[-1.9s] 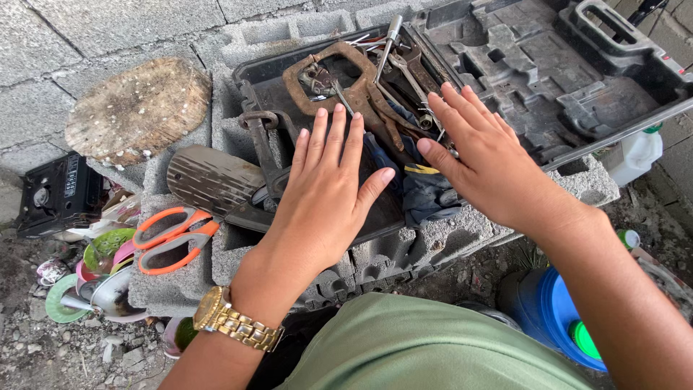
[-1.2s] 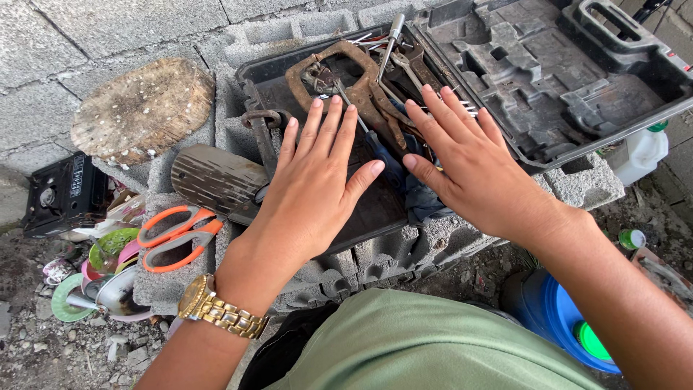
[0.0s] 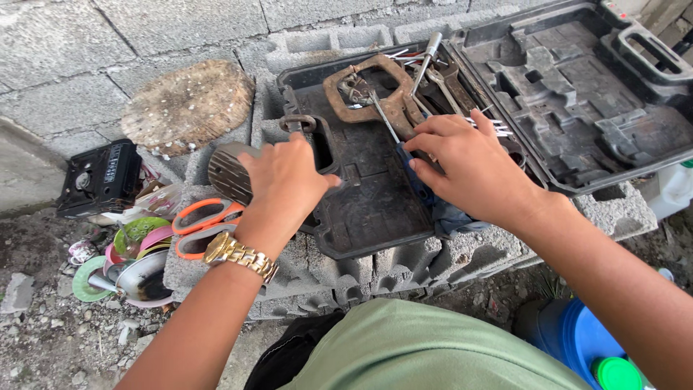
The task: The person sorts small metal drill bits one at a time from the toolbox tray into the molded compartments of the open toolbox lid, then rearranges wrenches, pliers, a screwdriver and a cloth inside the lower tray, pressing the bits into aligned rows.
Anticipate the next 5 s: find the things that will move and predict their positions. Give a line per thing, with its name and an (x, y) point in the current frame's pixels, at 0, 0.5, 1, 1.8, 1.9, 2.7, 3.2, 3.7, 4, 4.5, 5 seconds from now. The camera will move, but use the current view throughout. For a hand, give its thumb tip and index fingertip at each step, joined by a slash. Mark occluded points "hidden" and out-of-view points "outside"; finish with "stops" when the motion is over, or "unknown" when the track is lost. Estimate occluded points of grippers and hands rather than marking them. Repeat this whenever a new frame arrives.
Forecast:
thin silver metal bit: hidden hidden hidden hidden hidden hidden (523, 97) (561, 94) (557, 87) (515, 107) (464, 132)
thin silver metal bit: hidden hidden hidden hidden hidden hidden (474, 115) (480, 93) (507, 89) (459, 112) (411, 135)
left hand: (337, 186)/(299, 159) (337, 184)/(294, 139) (323, 161)/(279, 119) (349, 148)/(334, 119) (382, 141)/(377, 127) (450, 127)/(453, 124) (456, 119)/(452, 116) (464, 105)/(468, 116) (493, 103)/(495, 111) (484, 101)/(477, 110) (411, 152)/(403, 155)
right hand: (417, 167)/(412, 152) (416, 162)/(410, 145) (413, 172)/(411, 121) (515, 121)/(510, 106) (516, 128)/(514, 117) (491, 117)/(490, 114) (546, 106)/(536, 111) (570, 110)/(568, 117) (556, 103)/(552, 106) (526, 89)/(527, 93) (473, 137)/(472, 130)

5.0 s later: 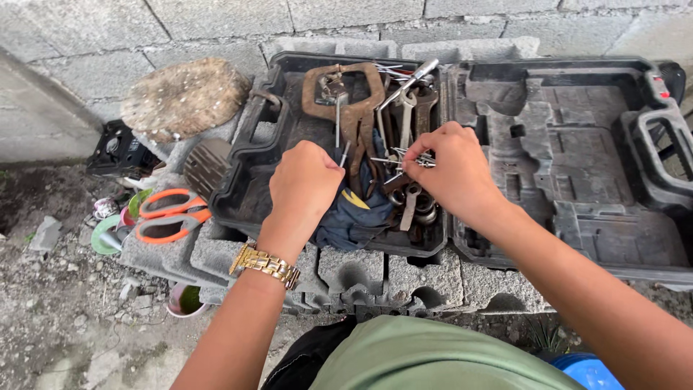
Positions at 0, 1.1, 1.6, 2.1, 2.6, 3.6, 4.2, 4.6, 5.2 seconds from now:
thin silver metal bit: (388, 161) (419, 156) (435, 136) (507, 133) (499, 131) stops
thin silver metal bit: (344, 154) hidden hidden hidden hidden (419, 170) (473, 154) (511, 130) (503, 132)
left hand: (339, 171)/(334, 173) (385, 162)/(385, 157) (390, 163)/(388, 148) (379, 160)/(383, 151) (379, 159)/(382, 153) (400, 168)/(398, 166) (430, 155)/(428, 146) (406, 153)/(408, 146) (398, 151)/(400, 145)
right hand: (409, 168)/(411, 160) (444, 166)/(441, 159) (452, 153)/(455, 152) (510, 144)/(518, 146) (500, 150)/(510, 150) (440, 177)/(440, 167) (490, 172)/(495, 169) (515, 144)/(525, 148) (503, 145)/(515, 149)

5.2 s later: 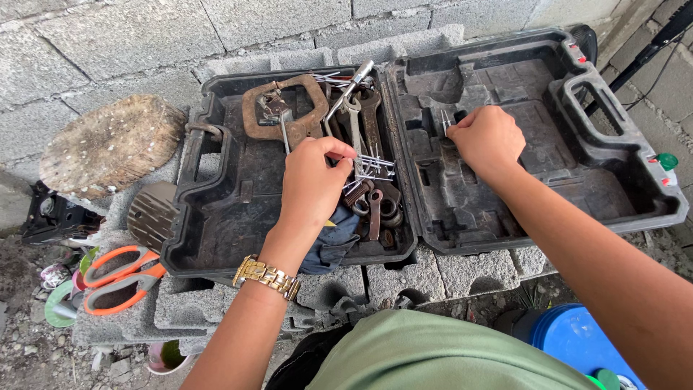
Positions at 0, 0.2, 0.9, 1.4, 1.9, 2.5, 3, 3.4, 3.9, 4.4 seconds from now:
thin silver metal bit: hidden hidden (374, 180) (398, 121) (448, 137) (458, 114) (454, 115) (452, 116) (448, 118) (443, 122)
left hand: (350, 162)/(351, 155) (348, 161)/(349, 156) (356, 182)/(354, 174) (382, 148)/(388, 154) (441, 145)/(447, 157) (379, 121)/(390, 118) (342, 124)/(352, 121) (344, 128)/(356, 125) (346, 130)/(358, 125) (335, 140)/(346, 135)
right hand: (450, 133)/(462, 135) (449, 132)/(461, 135) (415, 191)/(410, 187) (434, 169)/(423, 171) (460, 144)/(452, 146) (462, 125)/(473, 127) (457, 126)/(467, 131) (455, 128)/(467, 132) (452, 132)/(463, 133) (463, 126)/(470, 126)

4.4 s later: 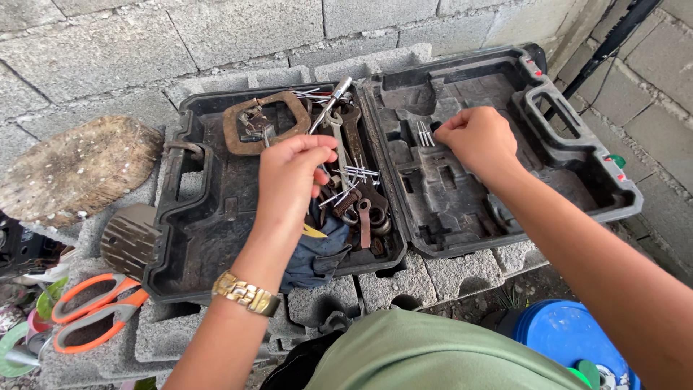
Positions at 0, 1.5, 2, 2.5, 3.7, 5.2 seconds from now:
thin silver metal bit: hidden hidden hidden hidden (328, 199) (389, 160)
left hand: (325, 154)/(334, 149) (329, 197)/(323, 199) (327, 193)/(323, 193) (321, 188)/(321, 186) (316, 203)/(324, 193) (376, 150)/(376, 162)
right hand: (441, 137)/(448, 136) (362, 195)/(366, 188) (367, 187)/(371, 182) (381, 185)/(379, 178) (397, 192)/(392, 187) (403, 168)/(399, 170)

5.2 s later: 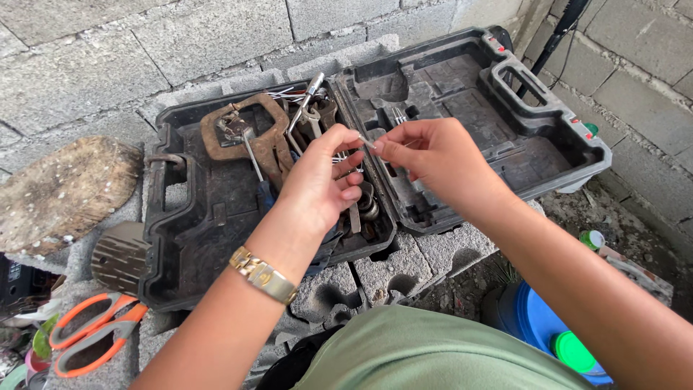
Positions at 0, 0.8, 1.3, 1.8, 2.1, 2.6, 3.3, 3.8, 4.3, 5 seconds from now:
thin silver metal bit: (366, 142) (393, 127) (427, 101) (410, 111) (409, 112) (410, 112) (409, 112) (408, 111) (408, 112) hidden
left hand: (353, 134)/(354, 146) (393, 123)/(389, 141) (383, 111)/(385, 121) (348, 116)/(353, 121) (341, 122)/(347, 125) (335, 126)/(342, 127) (329, 119)/(336, 120) (325, 123)/(332, 122) (323, 126)/(330, 126) (321, 146)/(319, 145)
right hand: (380, 148)/(377, 151) (406, 150)/(419, 147) (434, 117)/(444, 117) (420, 120)/(428, 120) (419, 122)/(427, 121) (418, 123)/(426, 120) (418, 125)/(426, 122) (416, 126)/(424, 121) (414, 128)/(424, 122) (381, 106)/(374, 112)

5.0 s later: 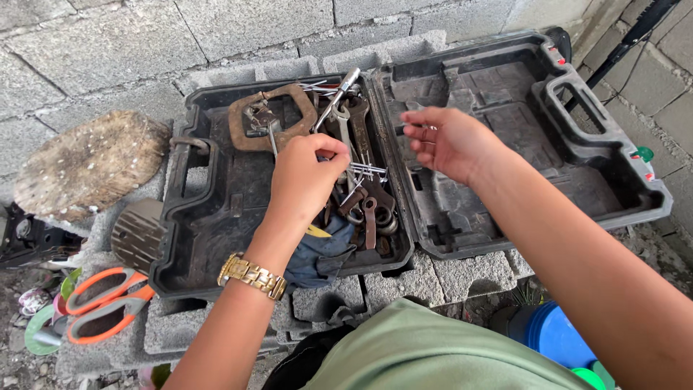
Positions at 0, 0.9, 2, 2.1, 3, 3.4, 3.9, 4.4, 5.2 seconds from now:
thin silver metal bit: hidden (353, 163) (410, 162) (407, 150) (459, 160) (467, 125) (454, 120) (449, 123) (448, 124)
left hand: (345, 155)/(342, 154) (337, 150)/(335, 154) (404, 185)/(397, 183) (409, 171)/(405, 178) (455, 155)/(446, 173) (462, 139)/(461, 143) (453, 159)/(440, 156) (443, 159)/(435, 161) (436, 164)/(428, 158)
right hand: (413, 117)/(406, 121) (394, 163)/(386, 166) (427, 161)/(424, 159) (435, 163)/(433, 157) (465, 170)/(474, 159) (482, 140)/(491, 137) (462, 131)/(470, 129) (456, 137)/(461, 136) (458, 123)/(468, 124)

